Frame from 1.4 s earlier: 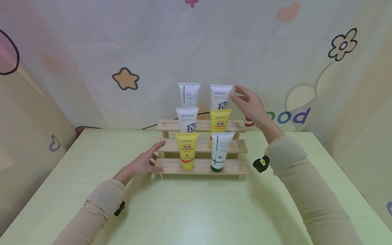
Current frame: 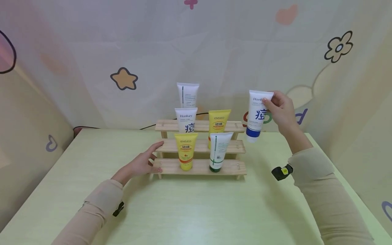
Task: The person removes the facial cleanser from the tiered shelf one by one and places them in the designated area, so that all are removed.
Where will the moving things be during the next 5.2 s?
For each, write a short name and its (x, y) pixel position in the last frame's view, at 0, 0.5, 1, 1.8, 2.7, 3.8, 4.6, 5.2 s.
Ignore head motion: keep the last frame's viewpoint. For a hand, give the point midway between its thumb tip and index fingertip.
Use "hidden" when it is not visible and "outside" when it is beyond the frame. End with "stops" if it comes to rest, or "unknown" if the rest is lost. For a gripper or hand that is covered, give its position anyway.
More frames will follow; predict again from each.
white tube with blue band: (258, 116) (262, 136) (260, 150) (259, 156) stops
white tube with green cap: (188, 99) (188, 99) (188, 99) (188, 99) (188, 99) (189, 100) (194, 97) (222, 84)
right hand: (260, 99) (263, 118) (258, 132) unknown

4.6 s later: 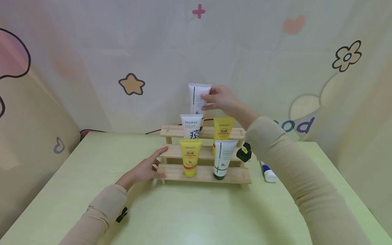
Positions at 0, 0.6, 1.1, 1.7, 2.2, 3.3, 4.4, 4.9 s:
white tube with green cap: (199, 103) (228, 91) (256, 99) (280, 134) (286, 158) (283, 163) stops
right hand: (202, 97) (229, 80) (255, 84) (279, 116) (284, 139) (286, 144) (251, 121) (229, 124)

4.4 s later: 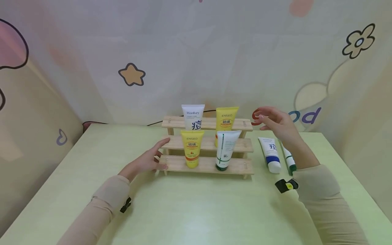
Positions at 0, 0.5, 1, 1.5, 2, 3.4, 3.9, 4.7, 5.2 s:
yellow cleanser tube: (225, 125) (225, 125) (231, 124) (268, 126) (303, 135) hidden (317, 160) stops
right hand: (255, 112) (232, 116) (235, 116) (272, 115) (307, 123) unknown

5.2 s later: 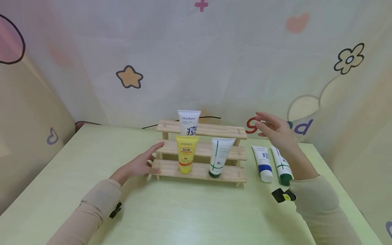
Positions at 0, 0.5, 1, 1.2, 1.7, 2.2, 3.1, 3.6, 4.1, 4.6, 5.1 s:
white tube with blue band: (189, 128) (189, 128) (189, 128) (188, 129) (190, 128) (203, 119) (265, 130) (274, 171) (271, 205) (270, 212) (271, 212)
right hand: (254, 118) (219, 114) (195, 116) (191, 119) (192, 122) (206, 111) (267, 121) (275, 153) (268, 175) (265, 185) (277, 169)

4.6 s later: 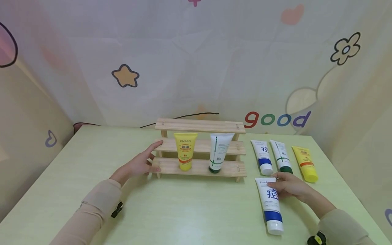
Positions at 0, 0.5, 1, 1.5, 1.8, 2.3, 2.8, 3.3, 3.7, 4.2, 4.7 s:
white tube with green cap: (219, 153) (219, 153) (219, 153) (219, 153) (219, 153) (219, 154) (236, 154) (262, 160) (280, 171) (298, 190) (299, 203)
right hand: (265, 179) (277, 163) (267, 147) (241, 139) (227, 139) (222, 141) (239, 140) (265, 143) (281, 150) (295, 160) (294, 171)

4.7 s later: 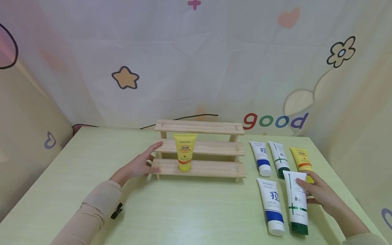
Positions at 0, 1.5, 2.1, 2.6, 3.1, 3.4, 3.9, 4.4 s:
yellow cleanser tube: (185, 152) (185, 152) (185, 152) (185, 152) (185, 152) (187, 151) (211, 147) (243, 149)
right hand: (292, 172) (269, 137) (227, 137) (201, 139) (189, 143) (191, 142) (215, 136) (243, 136)

